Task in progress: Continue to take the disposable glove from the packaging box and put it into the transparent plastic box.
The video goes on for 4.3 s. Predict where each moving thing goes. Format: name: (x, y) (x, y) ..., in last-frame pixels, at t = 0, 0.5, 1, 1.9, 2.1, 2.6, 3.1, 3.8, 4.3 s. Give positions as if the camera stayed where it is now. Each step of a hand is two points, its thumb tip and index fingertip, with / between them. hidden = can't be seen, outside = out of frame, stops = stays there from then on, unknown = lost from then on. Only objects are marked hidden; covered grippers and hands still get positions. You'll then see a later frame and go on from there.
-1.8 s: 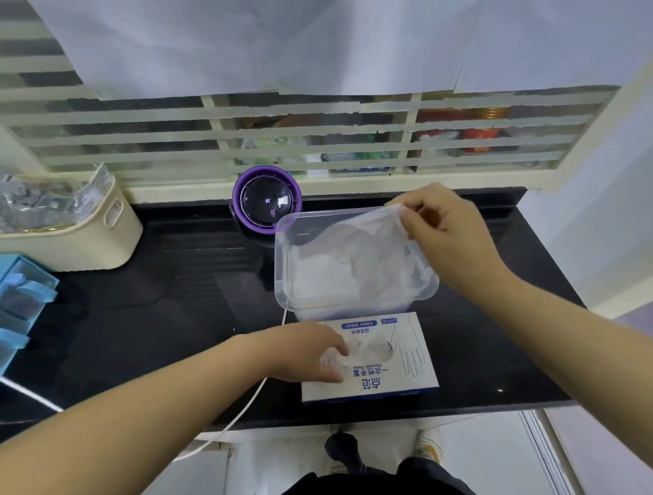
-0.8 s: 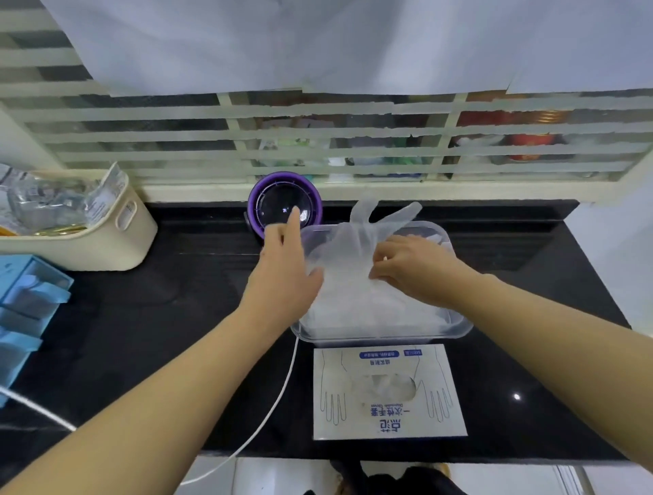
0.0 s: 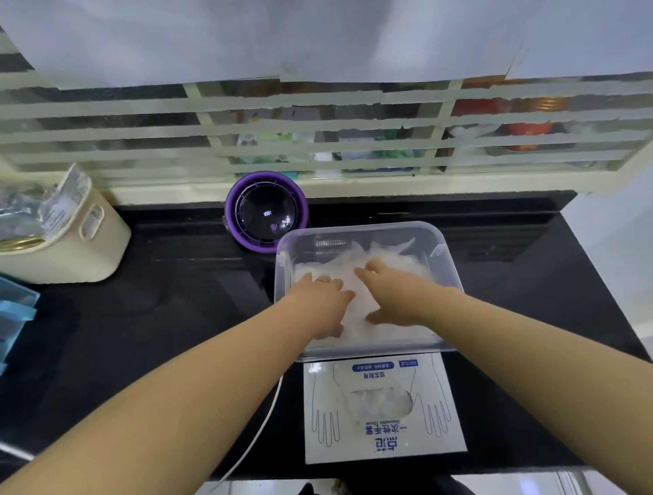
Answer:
translucent disposable glove: (357, 286) (358, 293) (364, 302) hidden hidden hidden hidden hidden hidden
translucent disposable glove: hidden hidden hidden hidden (366, 405) (350, 351) (383, 288) (358, 288) (376, 271)
left hand: (341, 324)/(352, 286) (334, 329)/(335, 278) (337, 312)/(339, 294) (351, 443)/(366, 401) (351, 443)/(373, 395) (359, 444)/(373, 387) (303, 259)/(348, 258) (321, 264)/(327, 234) (332, 275)/(349, 249)
right hand: (362, 317)/(352, 266) (384, 338)/(378, 289) (385, 307)/(380, 304) (397, 412)/(374, 401) (383, 403)/(370, 398) (375, 305)/(371, 302) (389, 268)/(364, 255) (354, 268)/(330, 250) (352, 322)/(330, 283)

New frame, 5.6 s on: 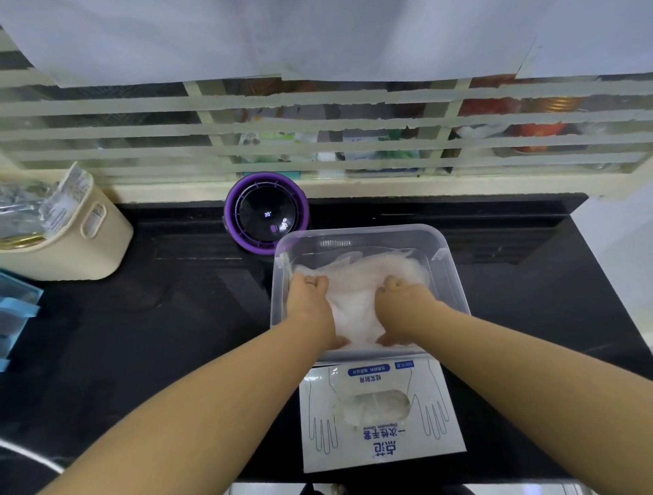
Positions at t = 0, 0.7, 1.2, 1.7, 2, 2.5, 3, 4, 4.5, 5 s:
translucent disposable glove: hidden hidden hidden (356, 404) (357, 422) (358, 342) (359, 296) (349, 290) (362, 290) (350, 295)
left hand: (345, 333)/(315, 292) (338, 317)/(326, 287) (327, 455)/(356, 397) (325, 459)/(358, 393) (325, 460)/(354, 384) (369, 455)/(369, 356) (293, 237)/(321, 271) (300, 295)/(325, 281) (329, 321)/(314, 303) (323, 331)/(313, 290)
right hand: (374, 337)/(381, 290) (359, 333)/(348, 318) (394, 401)/(364, 395) (384, 406)/(377, 405) (365, 411)/(355, 417) (401, 298)/(387, 291) (385, 243)/(372, 243) (357, 319)/(355, 292) (378, 270)/(401, 259) (379, 331)/(369, 267)

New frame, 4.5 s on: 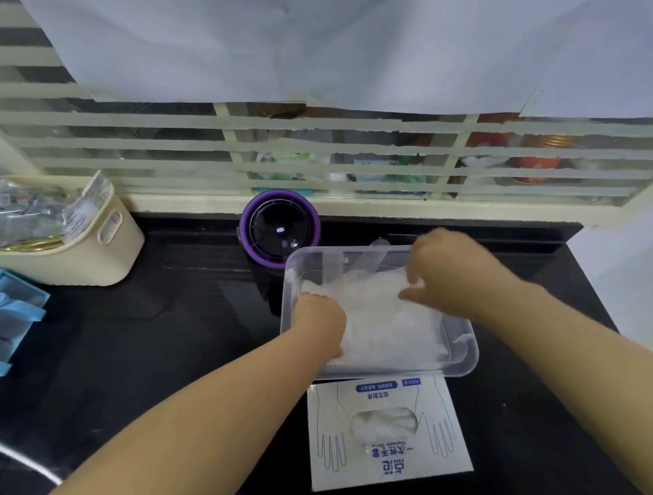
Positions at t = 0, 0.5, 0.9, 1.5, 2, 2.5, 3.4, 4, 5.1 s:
translucent disposable glove: (372, 306) (358, 311) (362, 314) (378, 317) hidden hidden hidden hidden hidden
translucent disposable glove: hidden hidden hidden hidden (374, 434) (395, 455) (434, 353) (409, 254) (413, 264)
left hand: (337, 336)/(322, 318) (330, 346)/(321, 304) (324, 347)/(311, 311) (357, 363)/(372, 344) (355, 455)/(370, 407) (355, 458)/(355, 402) (376, 444)/(378, 400) (382, 210)/(399, 228) (354, 247)/(379, 234)
right hand: (391, 287)/(412, 278) (386, 348)/(377, 284) (389, 356)/(386, 297) (397, 378)/(384, 372) (395, 428)/(376, 420) (385, 408)/(377, 408) (438, 261)/(432, 264) (432, 259)/(427, 264) (453, 211)/(439, 221)

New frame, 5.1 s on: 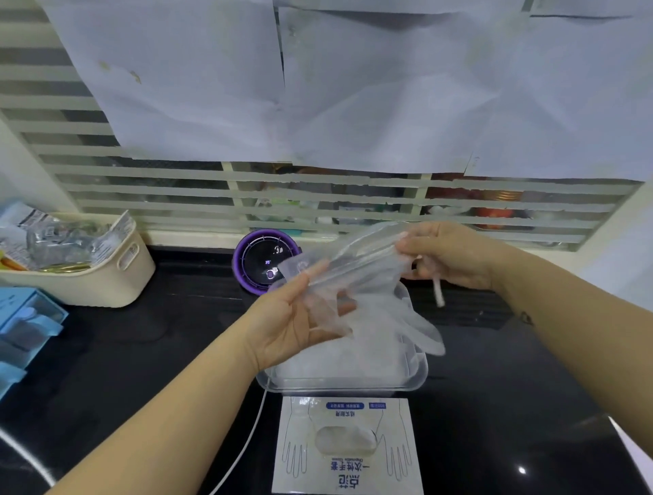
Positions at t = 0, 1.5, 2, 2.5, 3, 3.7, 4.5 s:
translucent disposable glove: (357, 286) (338, 336) (342, 329) hidden hidden hidden hidden
translucent disposable glove: hidden hidden hidden hidden hidden (332, 442) (361, 373)
left hand: (315, 272)/(336, 264) (317, 370)/(316, 327) (317, 343)/(321, 326) (320, 471)/(333, 437) (314, 474)/(328, 429) (311, 489)/(332, 418) (297, 339)/(320, 343)
right hand: (395, 247)/(388, 255) (364, 371)/(356, 320) (353, 353)/(343, 347) (385, 458)/(361, 437) (362, 449)/(338, 436) (352, 443)/(350, 439) (365, 328)/(355, 327)

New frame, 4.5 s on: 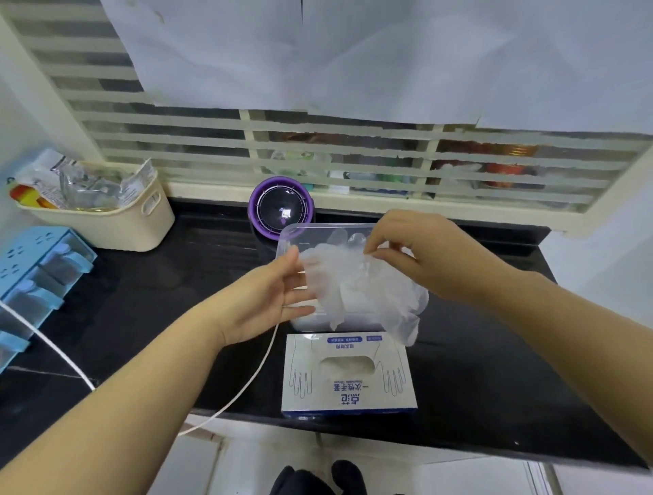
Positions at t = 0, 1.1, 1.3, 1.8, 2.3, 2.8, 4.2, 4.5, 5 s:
translucent disposable glove: (365, 286) (325, 266) (322, 261) (335, 247) (354, 259) (371, 282) hidden hidden hidden
white and blue glove packaging box: (348, 371) (348, 371) (348, 371) (348, 371) (348, 371) (348, 371) (387, 361) stops
left hand: (310, 246)/(330, 265) (328, 251)/(338, 246) (305, 216)/(330, 236) (322, 258)/(330, 233) (326, 266)/(340, 257) (342, 315)/(358, 286) (354, 384)/(369, 349) (364, 379)/(374, 333) (365, 384)/(372, 335)
right hand: (371, 247)/(362, 248) (336, 271)/(321, 265) (338, 269)/(327, 273) (332, 252)/(326, 247) (330, 302)/(324, 284) (381, 313)/(384, 277) (391, 356)/(389, 356) (391, 349)/(386, 348) (369, 356)/(369, 355)

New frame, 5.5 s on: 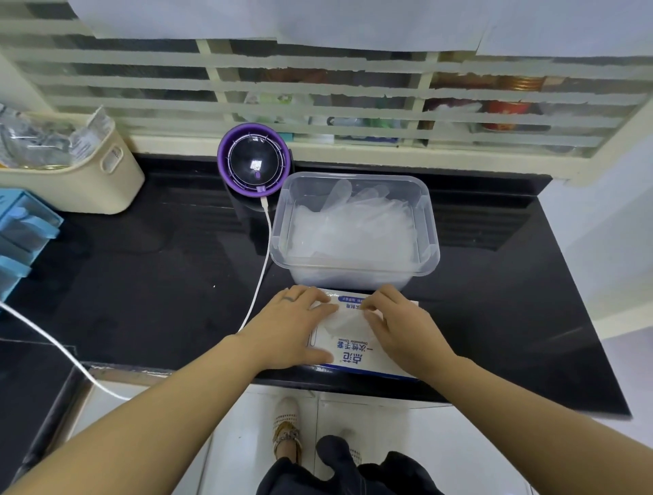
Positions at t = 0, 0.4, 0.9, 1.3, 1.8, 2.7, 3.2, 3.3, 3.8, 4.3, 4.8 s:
translucent disposable glove: (349, 322) (355, 314) (335, 301) (400, 216) (392, 226) (353, 205) (355, 228) (353, 232) (374, 245) (386, 232) hidden
left hand: (335, 352)/(341, 295) (336, 352)/(334, 303) (338, 352)/(331, 293) (328, 332)/(334, 296) (351, 132)/(389, 170) (312, 185)/(323, 160) (335, 256)/(337, 234) (334, 258)/(333, 235) (342, 270)/(343, 249) (359, 251)/(373, 250) (354, 331)/(364, 293)
right hand: (360, 307)/(356, 299) (376, 298)/(367, 296) (344, 287)/(333, 285) (429, 153)/(415, 142) (374, 173)/(343, 173) (334, 246)/(320, 235) (368, 245)/(362, 213) (366, 261)/(369, 212) (392, 278)/(394, 236) (361, 301)/(353, 289) (363, 305)/(361, 310)

